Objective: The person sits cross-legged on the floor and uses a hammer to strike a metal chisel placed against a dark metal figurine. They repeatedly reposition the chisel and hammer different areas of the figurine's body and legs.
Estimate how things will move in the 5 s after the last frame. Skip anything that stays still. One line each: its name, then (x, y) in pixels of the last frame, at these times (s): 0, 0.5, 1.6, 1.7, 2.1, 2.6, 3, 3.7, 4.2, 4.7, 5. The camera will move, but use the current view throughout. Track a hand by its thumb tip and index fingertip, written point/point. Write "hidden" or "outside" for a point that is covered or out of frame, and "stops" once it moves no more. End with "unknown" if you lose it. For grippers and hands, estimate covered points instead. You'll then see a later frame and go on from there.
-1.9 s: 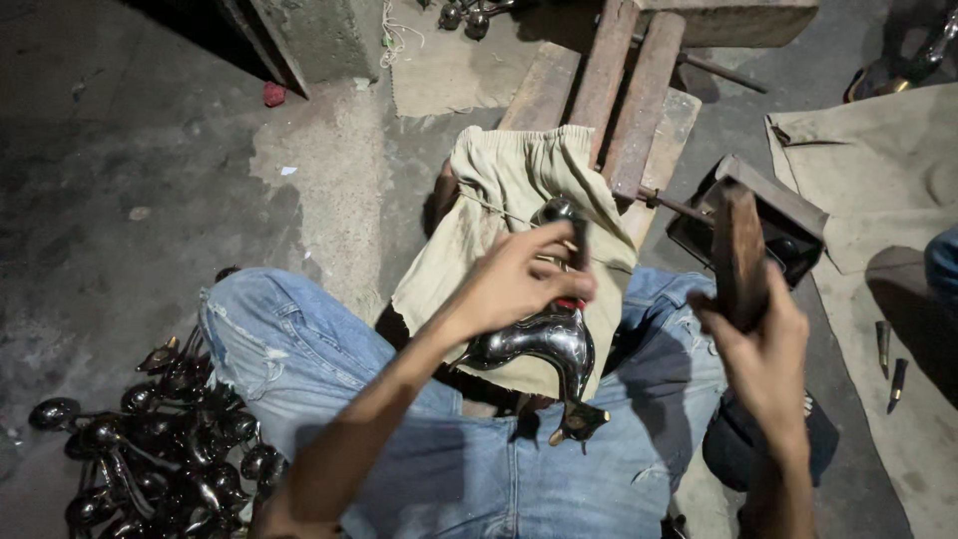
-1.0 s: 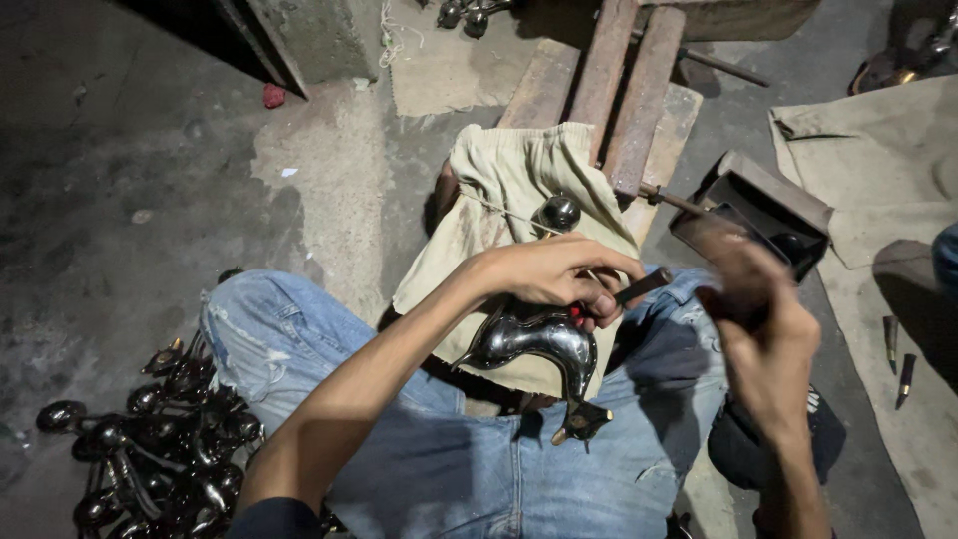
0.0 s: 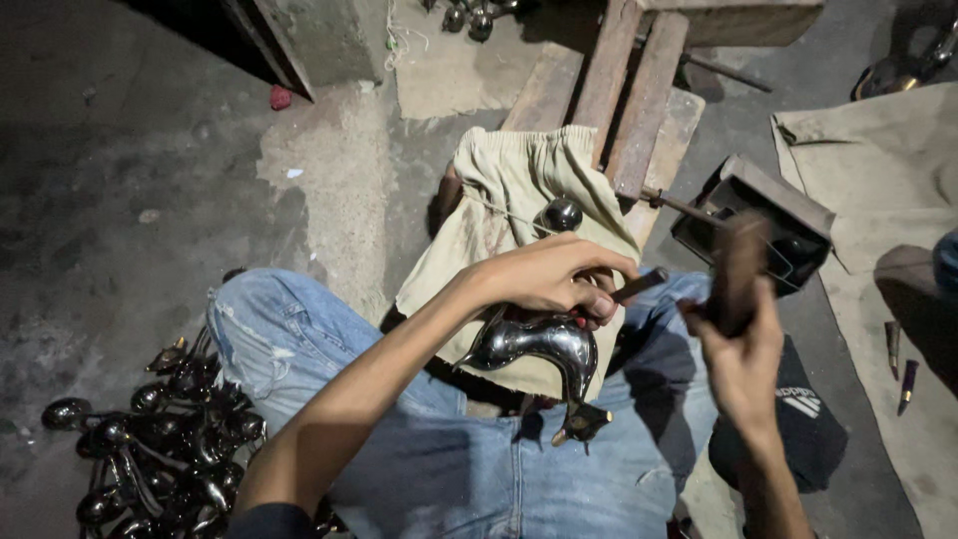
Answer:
wooden mallet stick: (737, 275) (713, 241) (613, 201) (614, 162) (636, 162) (626, 208) (638, 227) (680, 214) (681, 198) (651, 207) (632, 222)
metal chisel with red band: (623, 293) (544, 264) (563, 270) (563, 266) (563, 267) (565, 270) (569, 269) (577, 274) (573, 274) stops
left hand: (609, 305)/(636, 274) (565, 279)/(550, 263) (574, 286)/(573, 258) (576, 286)/(573, 255) (575, 286)/(573, 260) (573, 290)/(575, 266) (575, 291)/(574, 252) (578, 295)/(588, 270) (573, 297)/(586, 267) (569, 294)/(583, 269) (571, 287)/(576, 272)
right hand: (695, 309)/(736, 265) (670, 281)/(700, 245) (672, 217)/(609, 156) (681, 218)/(615, 163) (664, 220)/(640, 166) (654, 253)/(643, 180) (655, 259)/(646, 186) (662, 264)/(658, 196) (684, 257)/(654, 188) (661, 243)/(659, 184) (638, 270)/(643, 219)

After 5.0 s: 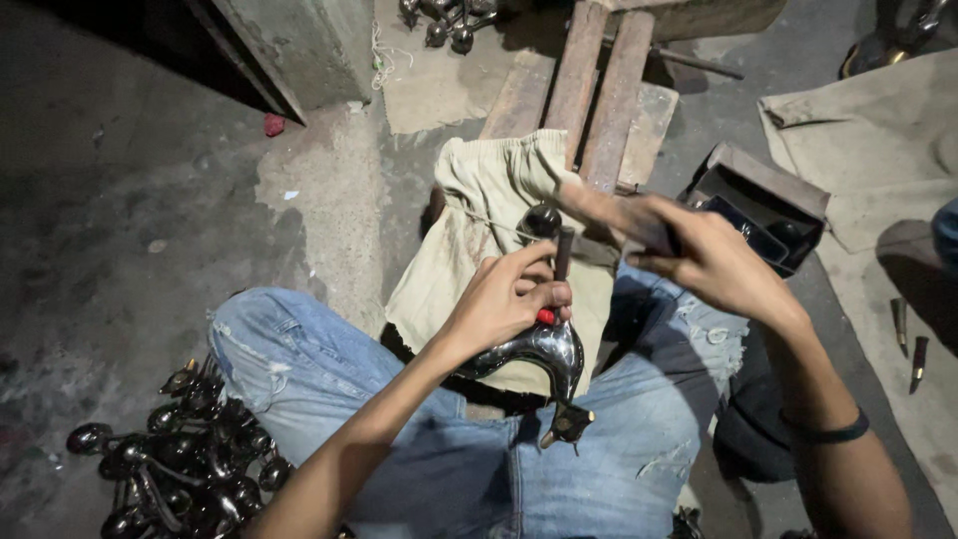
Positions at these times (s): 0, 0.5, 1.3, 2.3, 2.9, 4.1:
wooden mallet stick: (621, 217) (604, 218) (637, 225) (730, 298) (723, 203) (724, 157)
metal chisel with red band: (560, 273) (560, 275) (572, 281) (519, 257) (558, 262) (535, 271)
left hand: (563, 286)/(568, 271) (562, 288)/(568, 267) (571, 302)/(583, 274) (527, 282)/(530, 251) (553, 284)/(566, 240) (533, 297)/(542, 271)
right hand: (631, 264)/(633, 213) (629, 246)/(617, 173) (653, 260)/(644, 196) (675, 318)/(698, 303) (671, 256)/(685, 199) (663, 234)/(657, 203)

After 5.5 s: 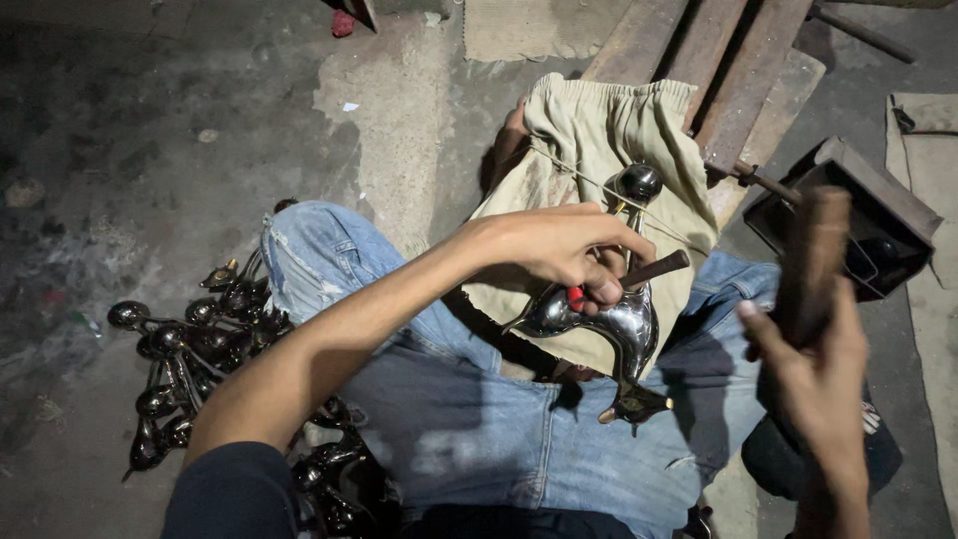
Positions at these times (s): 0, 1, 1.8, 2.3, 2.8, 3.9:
wooden mallet stick: (808, 277) (741, 176) (646, 165) (645, 206) (755, 217) (734, 346)
metal chisel with red band: (632, 279) (605, 254) (553, 255) (563, 255) (599, 259) (628, 306)
left hand: (614, 301)/(657, 268) (588, 271)/(610, 228) (566, 276)/(553, 255) (565, 273)/(559, 241) (590, 278)/(612, 236) (599, 323)/(656, 304)
right hand: (738, 316)/(778, 291) (713, 231)/(736, 165) (710, 226)/(669, 129) (727, 232)/(671, 155) (735, 301)/(729, 220) (698, 372)/(732, 343)

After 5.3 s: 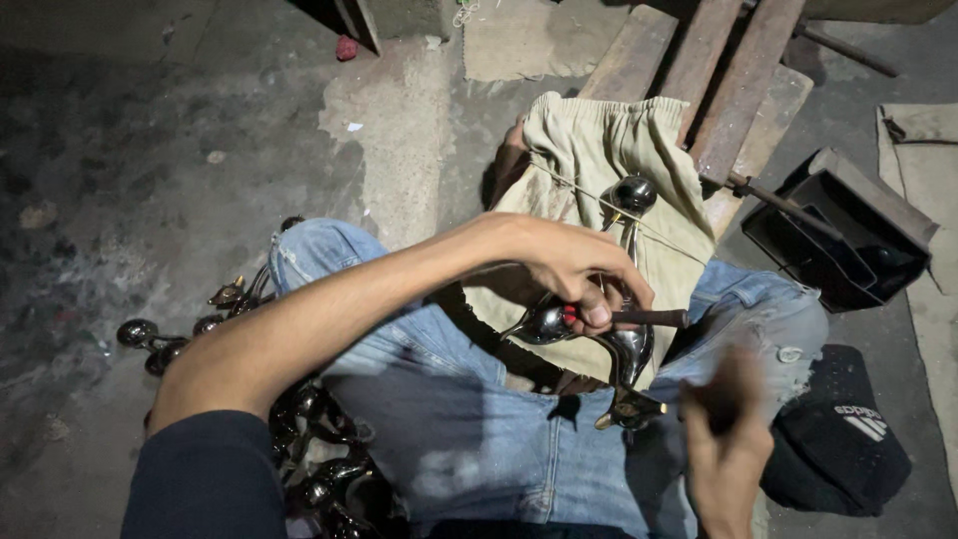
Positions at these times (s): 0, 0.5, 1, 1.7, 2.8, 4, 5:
wooden mallet stick: (730, 392) (754, 356) (775, 242) (740, 170) (571, 204) (772, 254) (713, 268)
metal chisel with red band: (626, 317) (623, 304) (606, 279) (580, 257) (519, 271) (589, 258) (605, 270)
left hand: (597, 329)/(643, 324) (597, 312)/(643, 298) (587, 303)/(614, 271) (556, 272)/(579, 243) (535, 286)/(530, 277) (584, 280)/(594, 236) (586, 294)/(613, 255)
right hand: (683, 396)/(751, 350) (709, 373)/(780, 321) (727, 321)/(739, 241) (695, 252)/(714, 157) (637, 184)/(574, 145) (725, 304)/(761, 258) (731, 325)/(727, 233)

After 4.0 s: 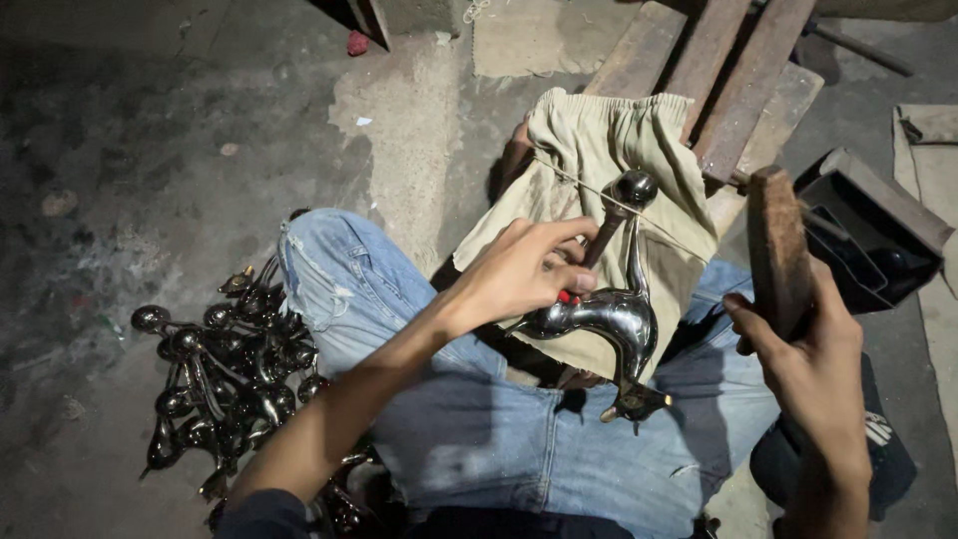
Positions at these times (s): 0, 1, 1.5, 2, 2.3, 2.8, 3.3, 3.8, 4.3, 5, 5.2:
wooden mallet stick: (778, 255) (718, 267) (743, 306) (832, 321) (795, 358) (787, 355) (633, 422) (795, 383) (778, 144) (619, 123) (596, 142)
metal chisel with red band: (593, 255) (608, 267) (618, 282) (624, 293) (625, 308) (587, 254) (540, 202) (566, 226) (565, 224) (557, 233) (549, 242)
dark metal deer figurine: (614, 316) (614, 316) (614, 316) (614, 316) (614, 316) (614, 316) (591, 322) (599, 304) stops
left hand: (587, 277)/(598, 233) (589, 291)/(617, 253) (596, 303)/(625, 264) (595, 307)/(636, 280) (596, 316)/(641, 295) (582, 271)/(604, 245) (556, 211)/(551, 193) (580, 251)/(578, 221) (550, 242)/(566, 211) (550, 248)/(553, 218) (546, 254)/(549, 240)
right hand: (729, 304)/(768, 258) (735, 326)/(733, 232) (721, 335)/(765, 256) (736, 363)/(778, 301) (715, 376)/(759, 316) (714, 379)/(751, 340) (572, 435)/(597, 381) (745, 355)/(780, 353) (727, 211)/(760, 167) (668, 180)/(648, 95) (652, 186)/(632, 102)

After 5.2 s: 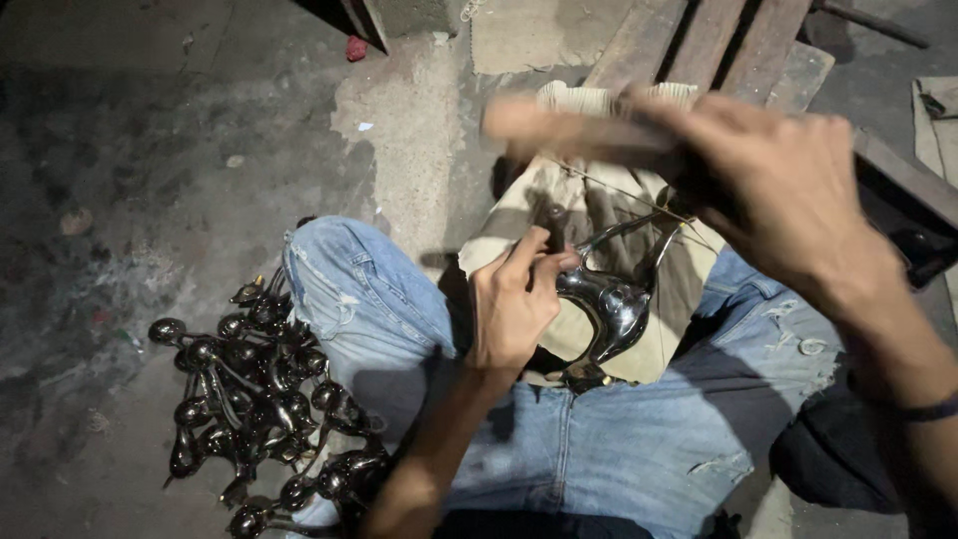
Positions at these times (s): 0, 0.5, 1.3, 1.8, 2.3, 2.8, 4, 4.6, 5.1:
wooden mallet stick: (599, 135) (591, 132) (633, 156) (724, 97) (710, 203) (773, 232) (761, 252) (836, 202) (748, 234)
metal chisel with red band: (555, 240) (545, 244) (582, 221) (609, 220) (627, 233) (633, 244) (636, 252) (632, 238) (603, 218)
left hand: (552, 252)/(555, 238) (560, 250)/(555, 245) (564, 237)/(576, 201) (590, 241)/(612, 199) (609, 258)/(632, 214) (612, 266)/(651, 229) (612, 263)/(655, 236) (606, 250)/(650, 220) (599, 243)/(623, 198)
right hand: (658, 177)/(634, 92) (665, 186)/(641, 95) (712, 172)/(672, 101) (746, 196)/(721, 121) (747, 261)/(756, 178) (744, 281)/(789, 209) (733, 312)/(791, 238) (763, 273)/(830, 206) (736, 300)/(773, 216)

